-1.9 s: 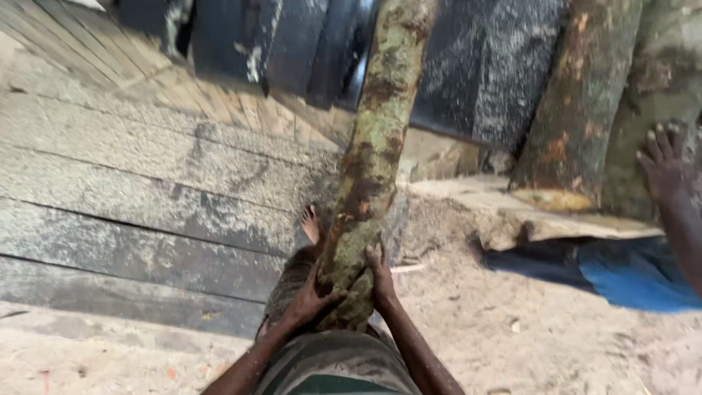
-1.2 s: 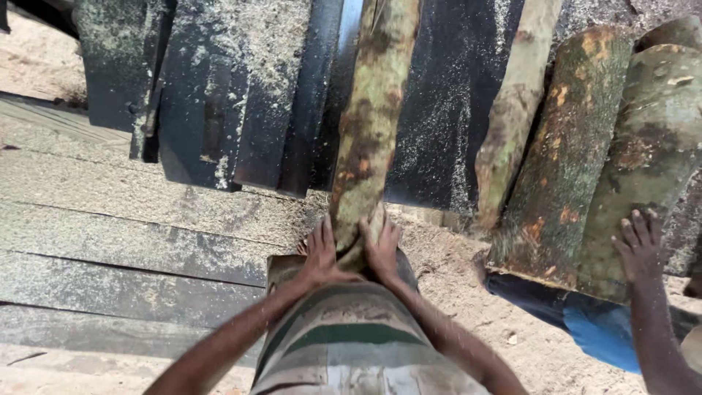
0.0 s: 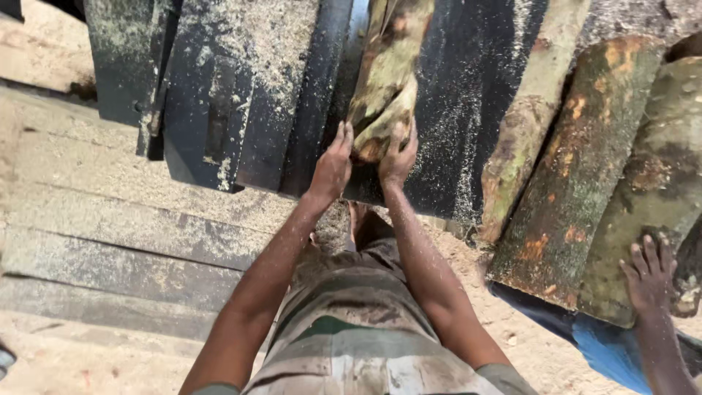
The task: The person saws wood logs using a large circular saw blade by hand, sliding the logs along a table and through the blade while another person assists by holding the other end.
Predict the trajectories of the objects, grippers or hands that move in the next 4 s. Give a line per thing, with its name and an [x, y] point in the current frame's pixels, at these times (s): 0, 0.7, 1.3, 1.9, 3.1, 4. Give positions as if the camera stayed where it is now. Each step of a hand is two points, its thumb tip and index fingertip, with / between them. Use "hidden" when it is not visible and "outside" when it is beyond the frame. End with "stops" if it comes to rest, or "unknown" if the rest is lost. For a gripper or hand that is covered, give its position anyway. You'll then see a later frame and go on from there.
mottled yellow-green log: [393, 49] [396, 13] [422, 5] [422, 5] [338, 255] [341, 114]
dark metal saw fence: [316, 99] [316, 99] [300, 129] [318, 152] [287, 148] [287, 148]
left hand: [342, 154]/[345, 116] [329, 208]/[328, 203] [287, 228]/[257, 227] [306, 224]/[316, 226] [278, 348]/[305, 346] [315, 280]/[293, 234]
right hand: [399, 125]/[413, 116] [438, 7]/[449, 15] [288, 185]/[308, 157] [372, 186]/[386, 167] [328, 292]/[355, 271] [320, 204]/[357, 188]

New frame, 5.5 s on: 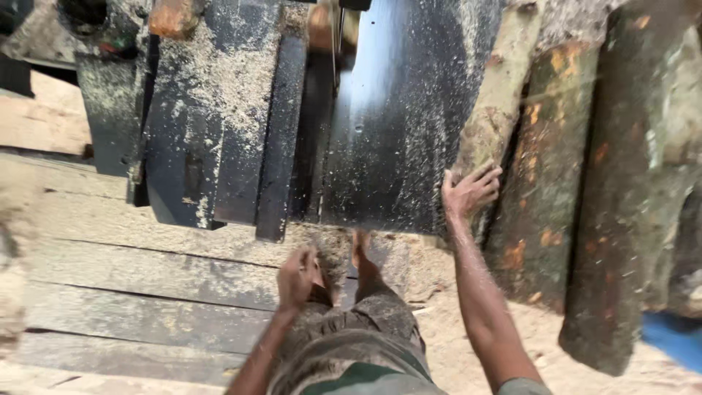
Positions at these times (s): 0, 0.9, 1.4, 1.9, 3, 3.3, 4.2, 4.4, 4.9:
slim pale log: [499, 99] [439, 150] [346, 235] [332, 206] [331, 87] [339, 53] [365, 168] [331, 237] [310, 179]
left hand: [314, 249]/[313, 248] [308, 334]/[307, 326] [329, 373]/[333, 361] [336, 312]/[337, 308] [274, 300]/[272, 304] [268, 315]/[273, 327] [320, 308]/[318, 300] [289, 364]/[291, 355] [294, 274]/[287, 273]
right hand: [445, 170]/[493, 161] [397, 176]/[445, 166] [328, 353]/[356, 323] [331, 287]/[352, 264] [346, 117]/[357, 100] [377, 179]/[379, 162] [334, 236]/[373, 218] [291, 307]/[332, 283] [296, 212]/[313, 184]

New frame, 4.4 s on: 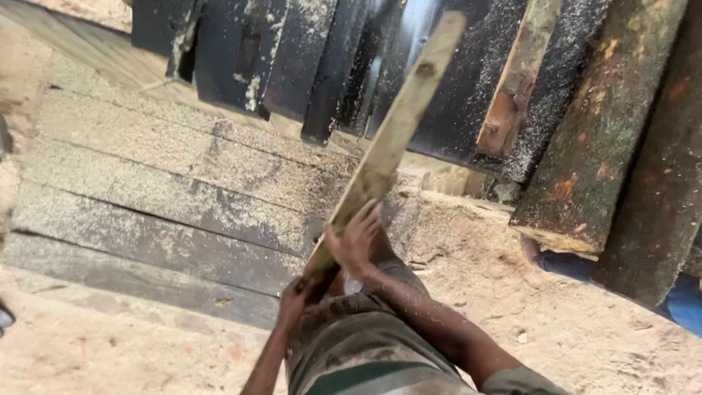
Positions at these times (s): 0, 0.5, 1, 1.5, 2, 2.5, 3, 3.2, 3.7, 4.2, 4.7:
slim pale log: [386, 148] [362, 89] [385, 34] hidden hidden hidden hidden hidden hidden hidden hidden
narrow knotty wood slab: [521, 71] [521, 71] [521, 71] [531, 44] [362, 151] [340, 121] [360, 37] [373, 8] outside outside outside
slim dark green log: [664, 176] [664, 176] [664, 176] [664, 176] [664, 176] [664, 176] [664, 176] [664, 176] [664, 176] [664, 176] [617, 138]
left hand: [316, 280]/[316, 273] [327, 194]/[318, 194] [351, 121]/[357, 141] [346, 177]/[343, 183] [310, 273]/[305, 278] [311, 251]/[307, 253] [308, 176]/[324, 152] [326, 145]/[334, 122] [372, 60]/[370, 37] [391, 178]/[401, 160] [521, 230]/[523, 220]
right hand: [327, 221]/[374, 201] [347, 120]/[370, 91] [649, 114]/[668, 114] [481, 78]/[530, 72] [331, 229]/[359, 200] [322, 194]/[353, 159] [335, 135]/[356, 90] [345, 109]/[369, 61] [444, 162]/[460, 140] outside [607, 275]/[564, 254]

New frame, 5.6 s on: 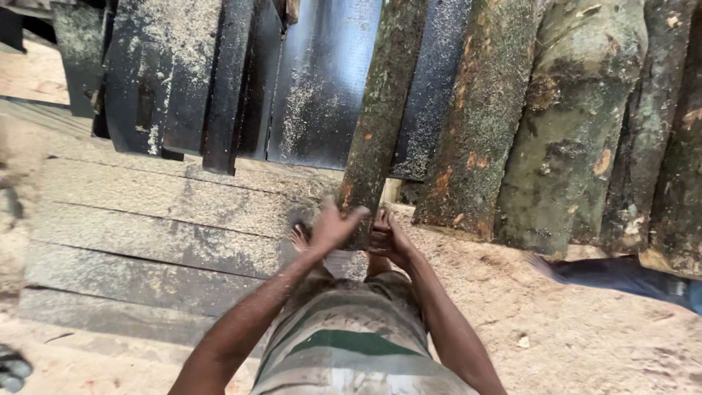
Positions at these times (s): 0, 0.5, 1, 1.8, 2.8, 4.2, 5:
slim dark green log: [384, 99] [387, 127] [320, 138] [306, 160] [292, 58] outside outside
left hand: [366, 214]/[330, 199] [348, 223]/[344, 208] [300, 237]/[311, 226] [297, 290]/[297, 268] [303, 190]/[296, 177] [275, 188]/[270, 180] [250, 267]/[248, 271]
right hand: [389, 213]/[374, 220] [381, 225]/[385, 232] [299, 220]/[333, 199] [283, 265]/[311, 240] [279, 159]/[315, 135] [352, 4]/[359, 6] [303, 170]/[298, 160]

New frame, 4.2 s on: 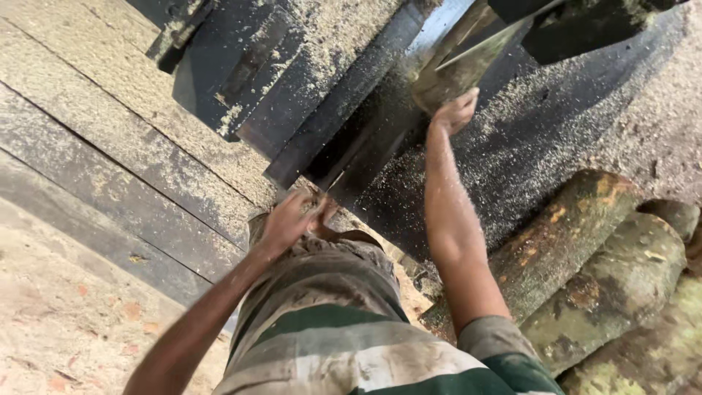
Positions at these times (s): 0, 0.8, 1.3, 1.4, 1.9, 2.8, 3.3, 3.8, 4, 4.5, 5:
slim dark green log: [466, 55] [501, 46] [478, 153] [466, 143] [356, 206] [385, 143] [408, 87] [411, 96] [442, 87] [466, 33] [466, 33]
left hand: [315, 209]/[310, 193] [237, 260]/[229, 259] [283, 224]/[278, 213] [297, 235]/[295, 223] [266, 326]/[269, 283] [314, 275]/[295, 216] [376, 182]/[353, 128] [302, 235]/[301, 215] [243, 240]/[234, 231] [273, 234]/[262, 229] [190, 266]/[177, 259]
right hand: [478, 88]/[476, 86] [357, 214]/[354, 197] [453, 153]/[504, 162] [421, 159]/[474, 168] [302, 272]/[338, 258] [337, 213]/[369, 208] [394, 121]/[422, 121] [418, 130]/[429, 120] [460, 111]/[470, 100] [443, 113]/[441, 111] [443, 189]/[448, 182]

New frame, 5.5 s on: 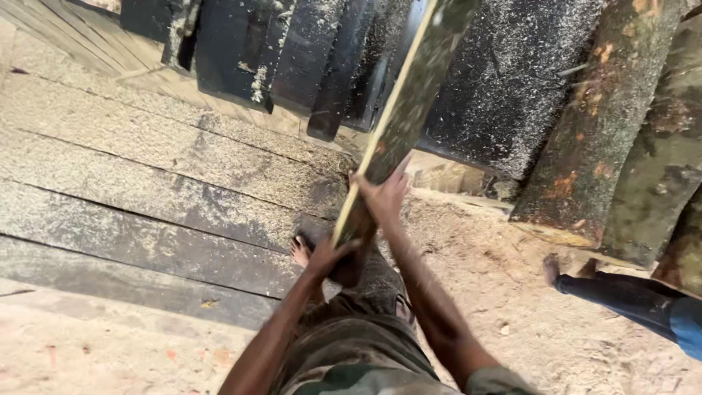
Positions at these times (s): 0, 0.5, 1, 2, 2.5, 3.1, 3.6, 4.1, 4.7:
slim dark green log: [404, 115] [371, 124] [377, 59] [375, 46] outside hidden hidden hidden hidden
thick log with orange patches: [592, 115] [592, 115] [592, 115] [592, 115] [592, 115] [558, 190] [562, 160] [474, 115] [476, 95]
left hand: [352, 247]/[340, 234] [328, 249]/[319, 242] [349, 164]/[342, 168] [350, 110]/[346, 83] [361, 77]/[350, 53] [452, 262]/[435, 246] [508, 243]/[482, 238] [409, 178]/[408, 184] [414, 141]/[437, 156]
right hand: [353, 177]/[414, 154] [327, 180]/[380, 158] [346, 83]/[404, 69] [377, 84]/[386, 75] [475, 263]/[467, 253] [524, 289]/[506, 280] [531, 266]/[512, 257] [459, 209]/[451, 207] [473, 173]/[497, 156]

